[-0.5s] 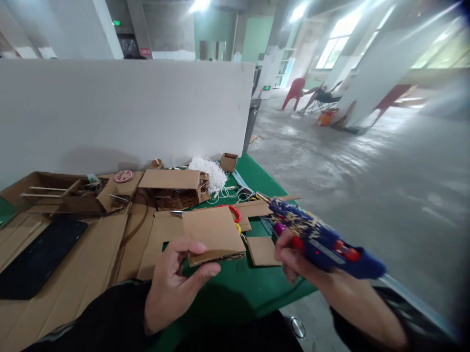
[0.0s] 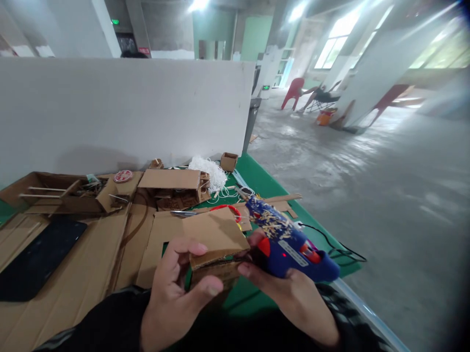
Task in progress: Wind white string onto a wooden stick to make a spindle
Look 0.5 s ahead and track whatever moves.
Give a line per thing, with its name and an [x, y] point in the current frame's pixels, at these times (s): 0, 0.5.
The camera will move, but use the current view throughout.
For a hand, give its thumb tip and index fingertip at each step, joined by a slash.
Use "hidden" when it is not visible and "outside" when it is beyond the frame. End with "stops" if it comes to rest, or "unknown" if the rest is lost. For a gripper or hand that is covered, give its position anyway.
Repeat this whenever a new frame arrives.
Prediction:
left hand: [209, 264]/[201, 251] [206, 242]/[195, 210]
right hand: [242, 262]/[233, 253] [242, 258]/[237, 240]

